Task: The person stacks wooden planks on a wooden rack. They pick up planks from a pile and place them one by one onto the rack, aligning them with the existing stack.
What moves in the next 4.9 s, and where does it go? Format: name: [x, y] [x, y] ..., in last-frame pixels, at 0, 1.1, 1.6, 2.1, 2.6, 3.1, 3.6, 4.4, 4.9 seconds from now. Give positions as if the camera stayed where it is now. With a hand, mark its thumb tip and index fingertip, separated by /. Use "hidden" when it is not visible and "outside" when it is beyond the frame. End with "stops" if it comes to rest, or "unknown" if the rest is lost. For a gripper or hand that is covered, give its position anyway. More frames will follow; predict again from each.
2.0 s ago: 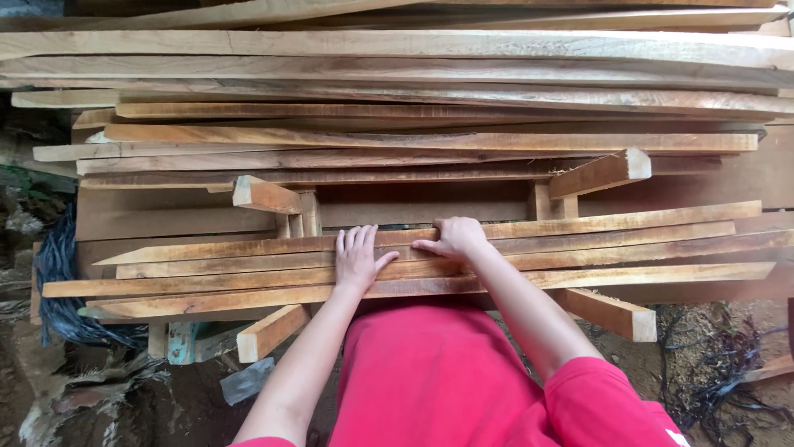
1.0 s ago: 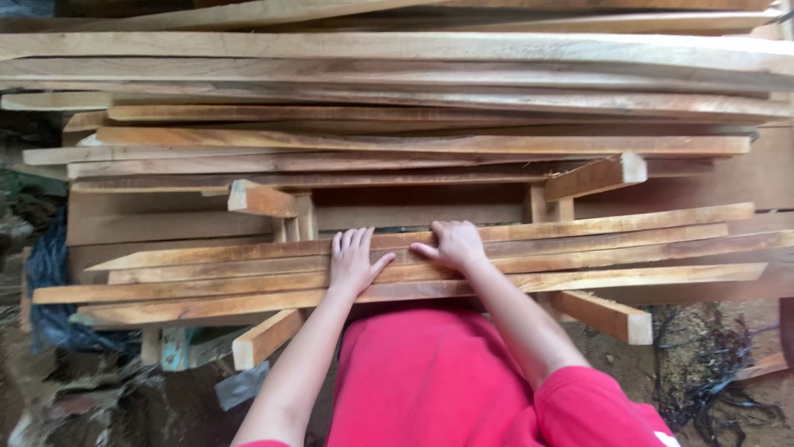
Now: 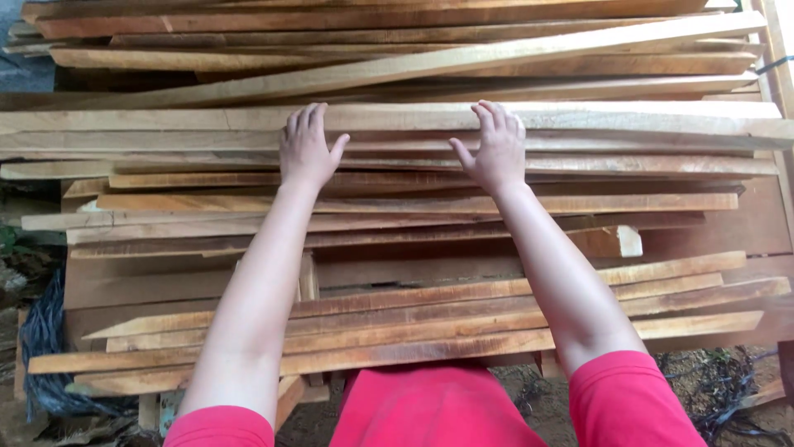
long pale wooden plank: [403, 117] [409, 246] [407, 256] [403, 262] [406, 271] [412, 290] [413, 310] [415, 319] [417, 321]
left hand: [345, 138]/[324, 107] [350, 267]/[348, 246] [361, 275]/[363, 251] [366, 279]/[367, 260] [377, 283]/[365, 270] [379, 306]/[373, 282] [385, 328]/[379, 311] [390, 333]/[385, 316] [392, 356]/[385, 317]
right hand: [452, 143]/[474, 107] [489, 257]/[492, 233] [473, 268]/[470, 242] [455, 272]/[452, 254] [442, 276]/[453, 261] [441, 306]/[445, 280] [447, 320]/[453, 303] [446, 330]/[448, 310] [444, 354]/[449, 313]

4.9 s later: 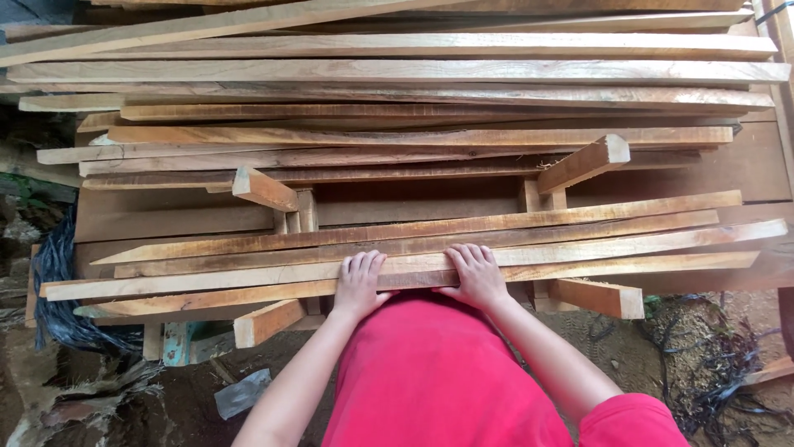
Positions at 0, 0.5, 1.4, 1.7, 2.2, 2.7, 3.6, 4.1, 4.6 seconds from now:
right hand: [440, 291]/[446, 250] [439, 291]/[446, 249] [453, 286]/[453, 243] [445, 286]/[452, 243] [438, 290]/[449, 246] [442, 288]/[450, 243] [436, 274]/[450, 253] [442, 293]/[445, 252] [442, 293]/[446, 252]

